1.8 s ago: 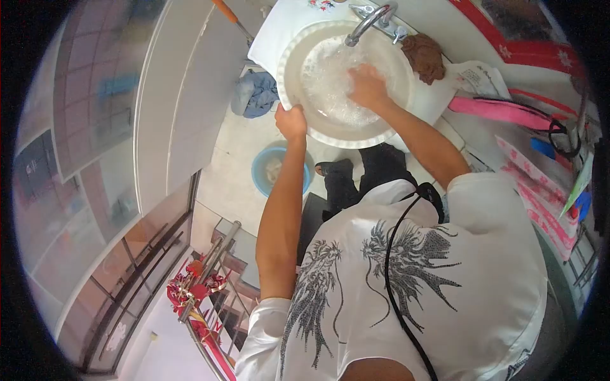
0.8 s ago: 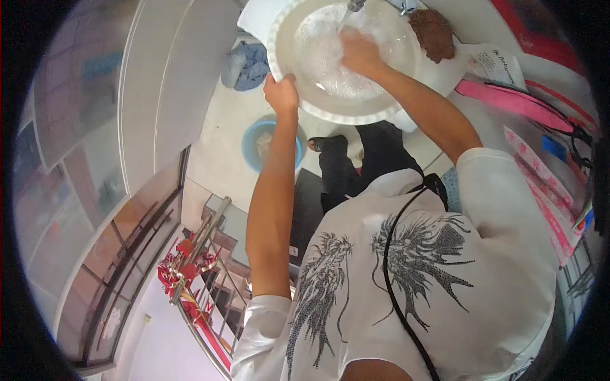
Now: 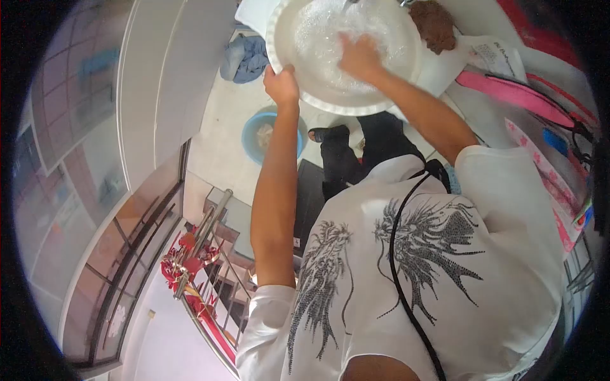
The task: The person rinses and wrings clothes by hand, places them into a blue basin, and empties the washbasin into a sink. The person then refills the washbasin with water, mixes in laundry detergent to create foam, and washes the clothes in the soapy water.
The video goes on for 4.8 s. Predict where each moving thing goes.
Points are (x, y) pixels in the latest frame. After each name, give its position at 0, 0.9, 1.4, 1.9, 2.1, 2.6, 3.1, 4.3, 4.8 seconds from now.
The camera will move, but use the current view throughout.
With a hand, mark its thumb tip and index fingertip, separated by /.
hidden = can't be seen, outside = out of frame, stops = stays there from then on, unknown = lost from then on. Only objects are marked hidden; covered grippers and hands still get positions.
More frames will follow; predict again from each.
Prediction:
left hand: (289, 69)/(283, 62) (290, 66)/(283, 60) (289, 66)/(282, 61) (290, 67)/(282, 60) (290, 67)/(282, 60) (290, 67)/(282, 61) (290, 68)/(283, 62) (298, 80)/(297, 70) (293, 91)/(292, 77)
right hand: (335, 74)/(326, 44) (327, 70)/(324, 40) (330, 64)/(319, 38) (326, 59)/(321, 31) (331, 72)/(325, 42) (332, 70)/(328, 42) (333, 81)/(326, 67) outside outside

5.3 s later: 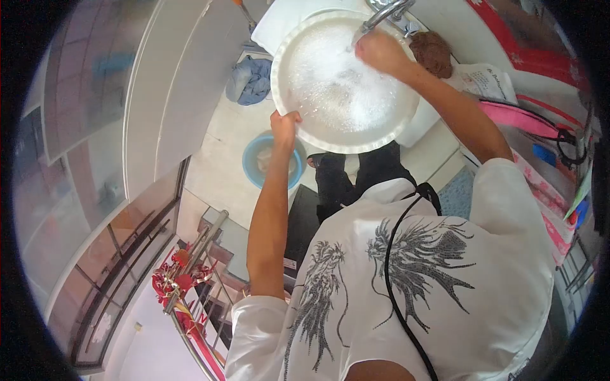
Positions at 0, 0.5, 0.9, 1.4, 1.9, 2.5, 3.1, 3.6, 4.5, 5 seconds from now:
right hand: (362, 48)/(359, 36) (353, 95)/(337, 78) (348, 105)/(333, 82) (349, 106)/(336, 86) (347, 102)/(337, 79) (340, 116)/(326, 95) (334, 108)/(331, 82) (338, 113)/(331, 88) (342, 107)/(334, 84) (333, 110)/(330, 88)

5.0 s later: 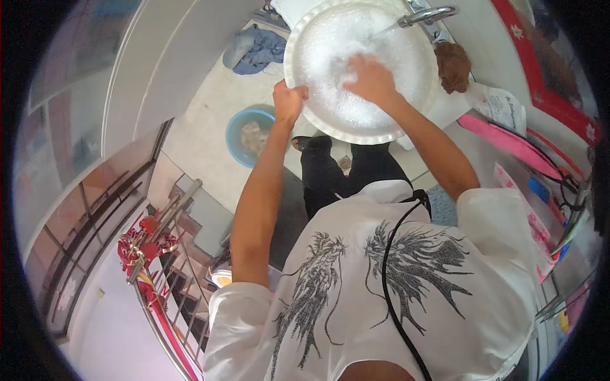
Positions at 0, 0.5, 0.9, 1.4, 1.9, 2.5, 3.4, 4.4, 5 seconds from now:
white plastic washbasin: (360, 70) (361, 69) (361, 68) (360, 71) (359, 72) (299, 115) (293, 121) (302, 101) (300, 103)
chrome faucet handle: (416, 5) (416, 5) (416, 5) (406, 0) (407, 15) (407, 15) hidden hidden hidden
left hand: (303, 92)/(304, 86) (304, 92)/(304, 88) (304, 92)/(304, 86) (305, 91)/(306, 87) (308, 93)/(309, 86) (249, 150)/(252, 137) (284, 145)/(282, 142) (297, 124)/(291, 123) (260, 141)/(250, 139)
right hand: (342, 95)/(343, 71) (344, 96)/(338, 79) (382, 66)/(376, 55) outside (411, 22)/(409, 7) (370, 71)/(372, 70) (299, 86)/(302, 84) (300, 72)/(303, 70) (298, 87)/(299, 84)

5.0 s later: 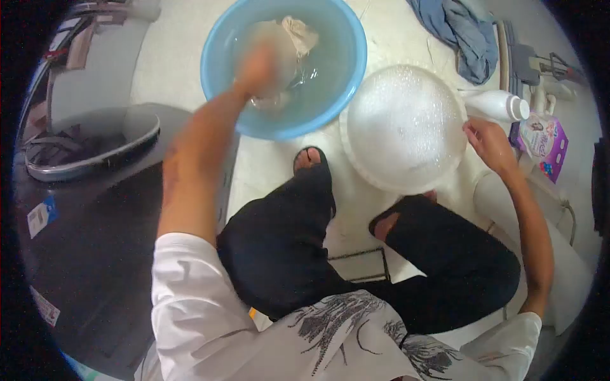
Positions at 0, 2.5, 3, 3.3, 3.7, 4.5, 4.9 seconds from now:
beige printed garment: (280, 57) hidden (267, 22) (268, 27) (287, 41) (402, 138) (403, 131)

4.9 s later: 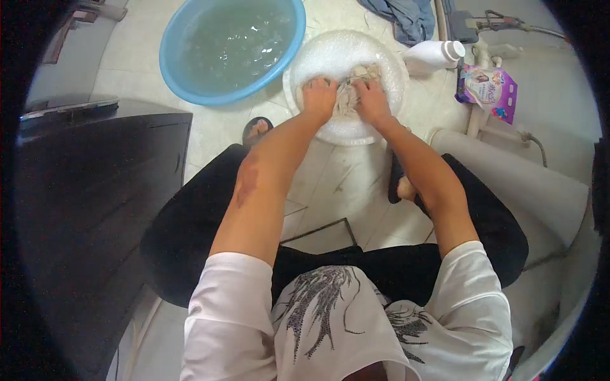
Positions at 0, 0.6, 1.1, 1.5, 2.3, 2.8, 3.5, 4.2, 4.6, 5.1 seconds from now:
beige printed garment: (347, 92) (340, 102) (344, 93) (347, 92) (380, 66) (380, 73) (341, 86) (335, 102) (341, 106) (343, 107)
left hand: (327, 97)/(330, 86) (330, 111)/(327, 103) (335, 82)/(331, 81) (331, 94)/(328, 87) (346, 103)/(325, 71) (332, 62)/(327, 53) (336, 107)/(345, 82) (321, 112)/(318, 107) (334, 92)/(331, 85) (348, 52)/(338, 45)
right hand: (357, 104)/(352, 86) (347, 107)/(348, 90) (350, 80)/(352, 81) (359, 89)/(370, 87) outside/(412, 3) (417, 40)/(428, 37) (358, 110)/(350, 89) (348, 96)/(348, 89) (355, 93)/(360, 88) (348, 54)/(346, 43)

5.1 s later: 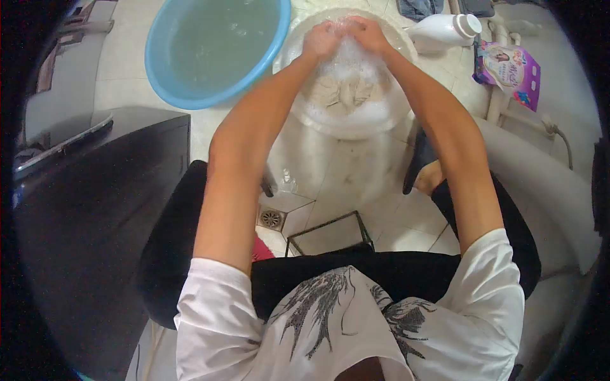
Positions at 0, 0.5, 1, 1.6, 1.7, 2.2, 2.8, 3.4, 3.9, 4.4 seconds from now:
beige printed garment: (343, 91) (344, 84) (339, 91) (342, 85) (346, 80) (362, 49) (348, 50) (336, 57) (344, 65) (333, 66)
left hand: (341, 31)/(331, 24) (336, 95)/(335, 62) (323, 74)/(328, 61) (325, 100)/(336, 79) (326, 97)/(336, 77) (347, 60)/(329, 40) (324, 33)/(321, 35) (327, 20)/(333, 22) (319, 45)/(310, 51) (328, 70)/(322, 81)
right hand: (341, 33)/(340, 21) (353, 92)/(353, 70) (354, 74)/(357, 71) (358, 95)/(348, 80) (362, 89)/(354, 75) (372, 25)/(366, 27) (376, 42)/(379, 42) (350, 37)/(350, 29) (369, 47)/(366, 42) (342, 70)/(346, 66)

